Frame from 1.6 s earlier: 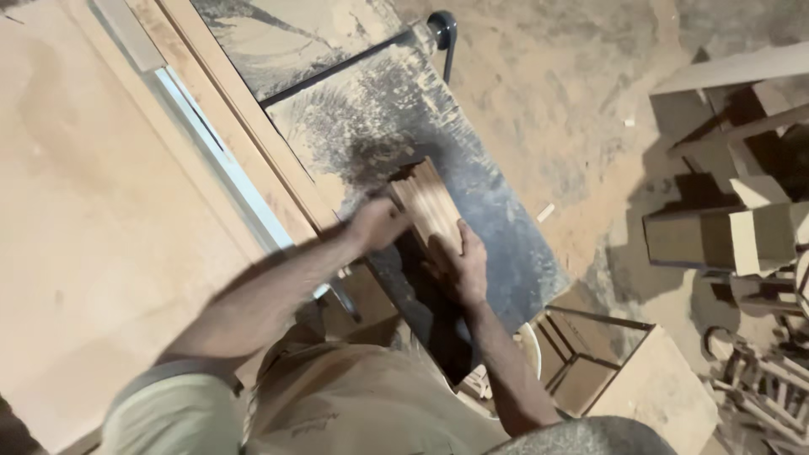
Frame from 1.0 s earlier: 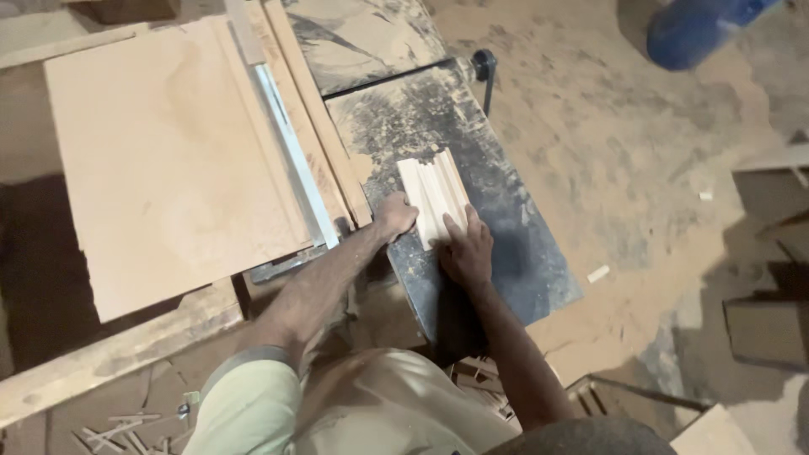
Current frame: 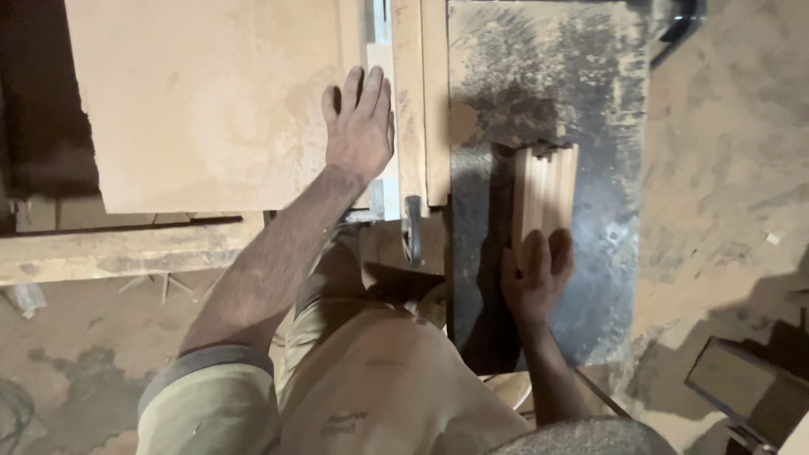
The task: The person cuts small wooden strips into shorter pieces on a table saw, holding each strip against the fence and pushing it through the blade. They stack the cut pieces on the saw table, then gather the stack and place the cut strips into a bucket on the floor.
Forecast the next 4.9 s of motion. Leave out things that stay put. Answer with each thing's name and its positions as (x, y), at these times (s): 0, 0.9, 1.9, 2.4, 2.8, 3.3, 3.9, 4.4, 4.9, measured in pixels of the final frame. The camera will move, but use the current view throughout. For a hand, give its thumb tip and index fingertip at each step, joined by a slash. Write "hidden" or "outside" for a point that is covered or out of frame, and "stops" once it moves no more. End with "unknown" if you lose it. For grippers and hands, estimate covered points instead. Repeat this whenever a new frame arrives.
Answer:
stack of wooden strips: (545, 206) (532, 227) (533, 176) (539, 187) (536, 215) (525, 229) (528, 194) (532, 173) (536, 183)
wooden strip: (382, 114) outside outside hidden hidden hidden hidden hidden hidden
wooden strip: hidden hidden (380, 78) (380, 128) (371, 63) outside outside outside hidden
wooden strip: hidden hidden hidden hidden hidden hidden hidden (383, 97) (376, 135)
left hand: (386, 116)/(380, 81) outside (374, 92)/(368, 63) (382, 119)/(374, 95) (370, 61)/(366, 26) outside (517, 205)/(490, 189) (369, 94)/(357, 61) (381, 123)/(373, 90)
right hand: (508, 256)/(538, 234) (502, 275)/(533, 257) (500, 218)/(523, 199) (507, 228)/(524, 208) (503, 259)/(522, 240) (498, 273)/(520, 254) (491, 246)/(520, 220) (485, 224)/(515, 201) (500, 230)/(526, 207)

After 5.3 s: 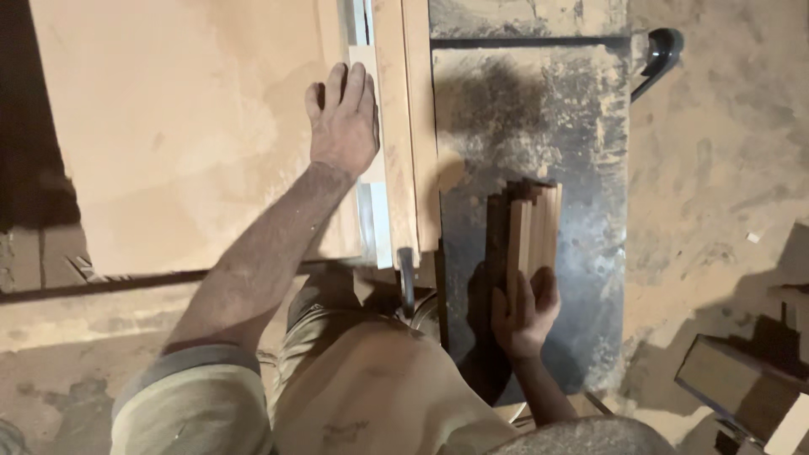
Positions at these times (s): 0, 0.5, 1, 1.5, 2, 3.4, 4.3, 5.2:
stack of wooden strips: (533, 248) (528, 259) (526, 237) (532, 220) (530, 222) (520, 250) (523, 219) (519, 258)
wooden strip: (368, 114) outside outside outside hidden hidden hidden hidden
wooden strip: hidden hidden hidden (481, 202) (373, 192) outside outside hidden
wooden strip: hidden hidden hidden hidden hidden hidden (355, 163) (358, 48)
left hand: (370, 113)/(364, 78) outside (503, 203)/(485, 200) (449, 151)/(451, 144) (376, 153)/(365, 136) (453, 68)/(460, 64) (341, 127)/(335, 103) (349, 49)/(344, 12)
right hand: (499, 292)/(520, 271) (497, 305)/(521, 289) (493, 285)/(518, 266) (496, 265)/(516, 247) (511, 264)/(528, 244) (502, 296)/(522, 279) (503, 263)/(516, 245) (507, 299)/(520, 282)

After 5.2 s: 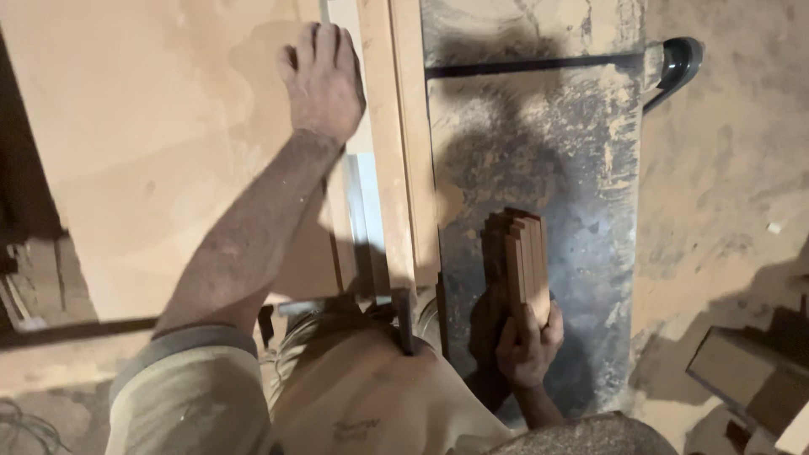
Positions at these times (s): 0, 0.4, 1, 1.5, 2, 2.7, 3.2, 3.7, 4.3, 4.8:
stack of wooden strips: (527, 278) (531, 278) (517, 278) (485, 300) (552, 287) (531, 280) (526, 301) (570, 266) (471, 274) (461, 321)
wooden strip: (353, 76) (343, 19) outside outside outside hidden hidden hidden hidden hidden
wooden strip: hidden hidden hidden (443, 373) (354, 243) (364, 188) (357, 64) outside (327, 13) (327, 13)
right hand: (515, 318)/(528, 304) (515, 323)/(529, 308) (490, 340)/(545, 326) (478, 353)/(498, 323) (533, 315)/(560, 304) (511, 310)/(533, 299) (509, 329)/(533, 320) (548, 299)/(572, 291) (474, 314)/(478, 298) (460, 368)/(474, 337)

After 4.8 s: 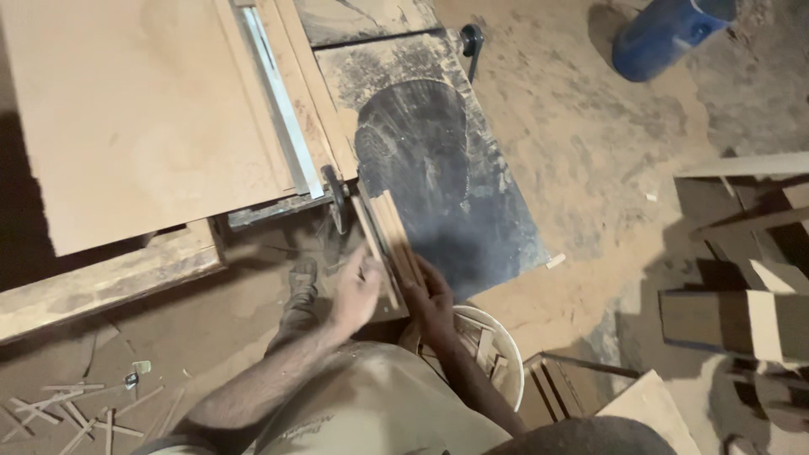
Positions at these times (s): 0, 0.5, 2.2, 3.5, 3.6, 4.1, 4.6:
stack of wooden strips: (397, 243) (431, 214) (398, 186) (434, 234) (437, 243) (444, 263) (404, 187)
wooden strip: (374, 250) (305, 153) outside hidden hidden hidden hidden
wooden strip: hidden hidden hidden (286, 113) (279, 99) (259, 34) outside
left hand: (377, 271)/(369, 240) (309, 158)/(303, 158) (363, 163)/(365, 145) (292, 131)/(285, 110) (287, 119)/(281, 98) (260, 44)/(253, 22) (332, 121)/(340, 89)
right hand: (408, 283)/(414, 259) (433, 247)/(436, 230) (408, 221)/(412, 204) (434, 267)/(440, 247) (436, 273)/(441, 253) (445, 289)/(451, 271) (404, 217)/(406, 202)

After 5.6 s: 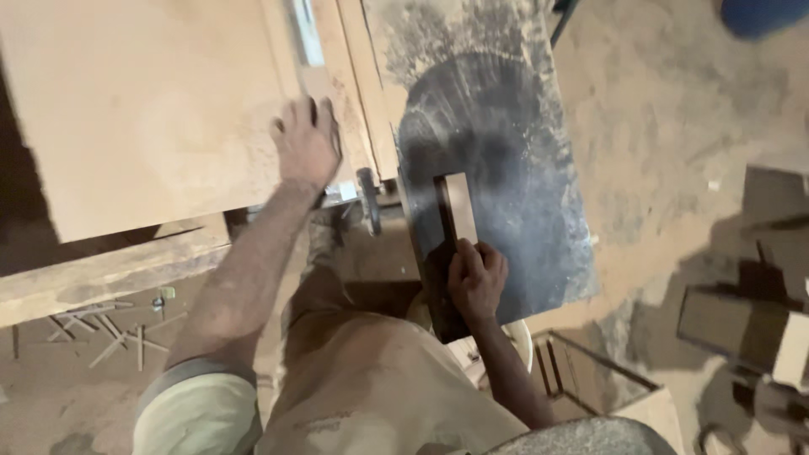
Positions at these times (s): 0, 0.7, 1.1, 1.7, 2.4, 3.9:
stack of wooden strips: (459, 221) (463, 257) (466, 243) (416, 175) (465, 218) (344, 143)
wooden strip: (326, 124) (298, 5) outside outside hidden hidden
wooden strip: hidden hidden hidden (382, 163) (334, 129) outside
left hand: (332, 126)/(323, 100) (299, 18)/outside outside (380, 162)/(375, 118) (338, 123)/(329, 98) outside
right hand: (459, 255)/(461, 242) (460, 287)/(466, 271) (465, 275)/(476, 260) (428, 223)/(423, 202) (460, 252)/(465, 241) (363, 196)/(366, 176)

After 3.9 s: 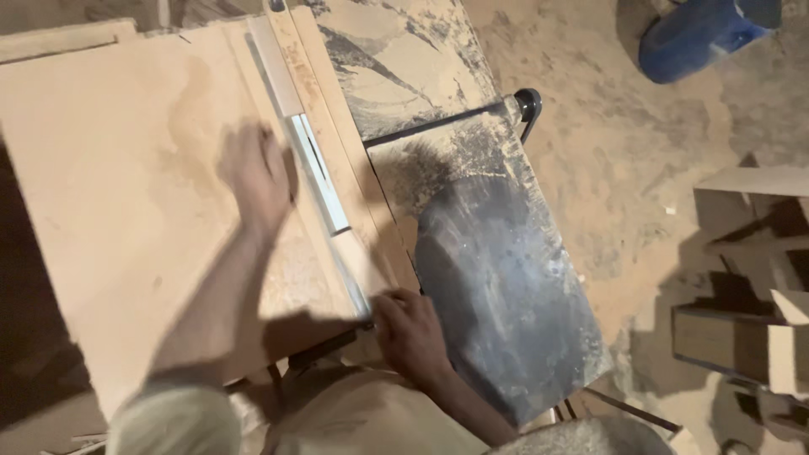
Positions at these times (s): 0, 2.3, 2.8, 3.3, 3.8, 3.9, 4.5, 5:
bunch of wooden pieces: hidden hidden (482, 390) (482, 390) (472, 392) (470, 399) (475, 399) (453, 401)
handful of wooden strips: hidden hidden (549, 448) (549, 448) (546, 421) (538, 410) (522, 409) (506, 413)
left hand: (278, 147)/(270, 135) (537, 282)/(577, 264) outside/(486, 447) (464, 386)/(466, 373) (454, 403)/(467, 382) (450, 407)/(464, 385) (462, 400)/(471, 392) (453, 407)/(447, 404)
right hand: (387, 318)/(387, 299) (459, 348)/(478, 337) outside (516, 435)/(525, 434) (510, 421)/(521, 424) (502, 408)/(515, 408) (493, 416)/(502, 413) (478, 418)/(479, 408)

